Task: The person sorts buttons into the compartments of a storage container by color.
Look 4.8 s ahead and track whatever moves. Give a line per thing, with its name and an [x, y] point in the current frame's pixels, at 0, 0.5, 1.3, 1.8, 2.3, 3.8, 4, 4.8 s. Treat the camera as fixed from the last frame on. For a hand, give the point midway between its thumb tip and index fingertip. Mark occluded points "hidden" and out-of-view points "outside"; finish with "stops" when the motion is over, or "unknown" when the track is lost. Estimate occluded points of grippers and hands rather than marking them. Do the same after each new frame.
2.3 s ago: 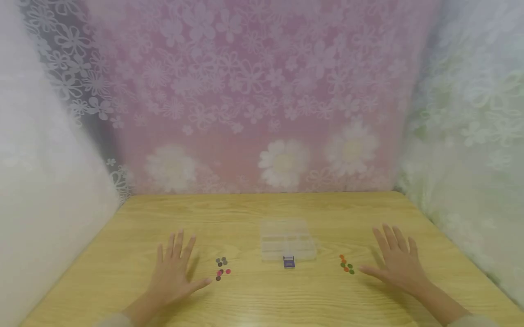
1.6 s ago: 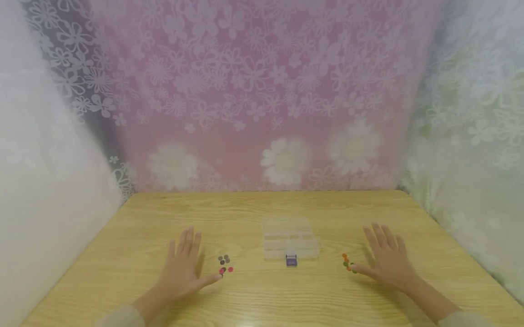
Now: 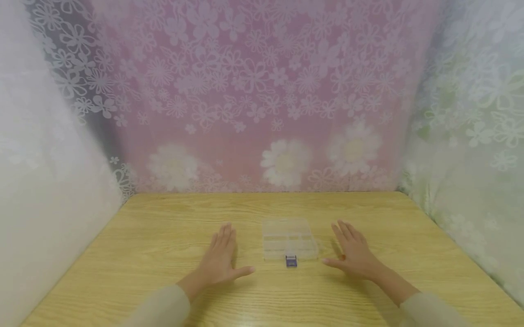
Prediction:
clear plastic compartment box with purple latch: [290, 241] [290, 241] [290, 241] [289, 240] [287, 241] [284, 245] stops
left hand: [249, 247] [258, 242] [271, 238] [278, 238] [276, 239] [273, 243] unknown
right hand: [332, 241] [324, 239] [313, 235] [310, 233] [309, 237] [307, 243] [308, 244] unknown

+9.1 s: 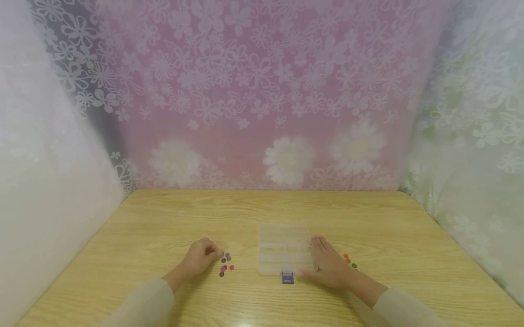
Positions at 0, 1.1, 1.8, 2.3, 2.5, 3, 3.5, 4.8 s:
small gray button: [223, 254] [231, 249] [250, 245] [261, 245] [265, 246] [271, 247] [272, 250] [270, 259]
left hand: [226, 255] [235, 250] [253, 246] [265, 245] [269, 246] [275, 248] [276, 251] [244, 247]

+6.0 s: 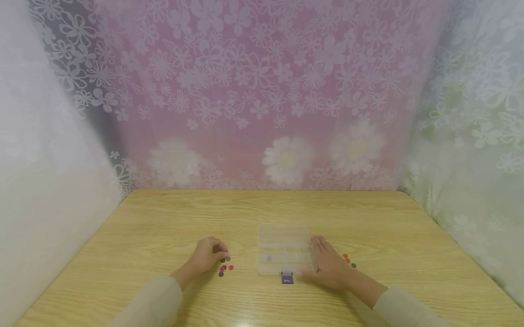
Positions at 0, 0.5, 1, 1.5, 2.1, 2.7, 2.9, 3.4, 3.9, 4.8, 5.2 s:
small gray button: [226, 255] [226, 255] [225, 254] [225, 252] [228, 250] [235, 246] [237, 244] [243, 244] [253, 244] [267, 248] [268, 249]
left hand: [233, 254] [232, 254] [231, 254] [231, 252] [232, 249] [240, 245] [241, 244] [248, 243] [259, 244] [272, 247] [273, 248]

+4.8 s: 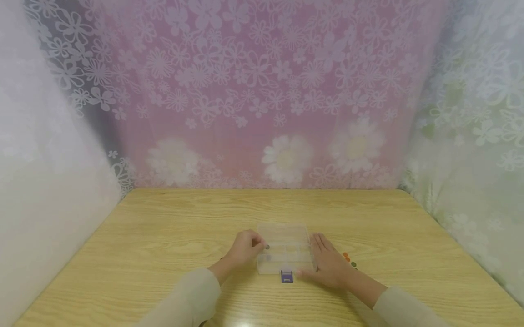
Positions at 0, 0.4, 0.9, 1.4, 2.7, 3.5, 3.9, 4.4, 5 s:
left hand: [272, 247] [272, 248] [272, 249] [267, 244] [241, 251] [235, 258] [235, 259] [235, 259] [235, 255]

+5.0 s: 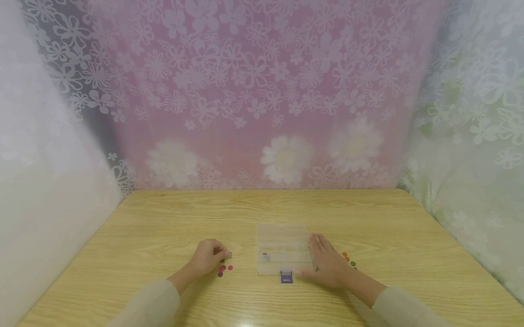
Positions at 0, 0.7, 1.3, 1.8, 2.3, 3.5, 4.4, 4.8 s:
small gray button: [230, 255] [237, 251] [248, 246] [260, 245] [271, 246] [270, 252] stops
left hand: [235, 255] [242, 251] [253, 246] [265, 245] [275, 247] [276, 249] [258, 245] [248, 246]

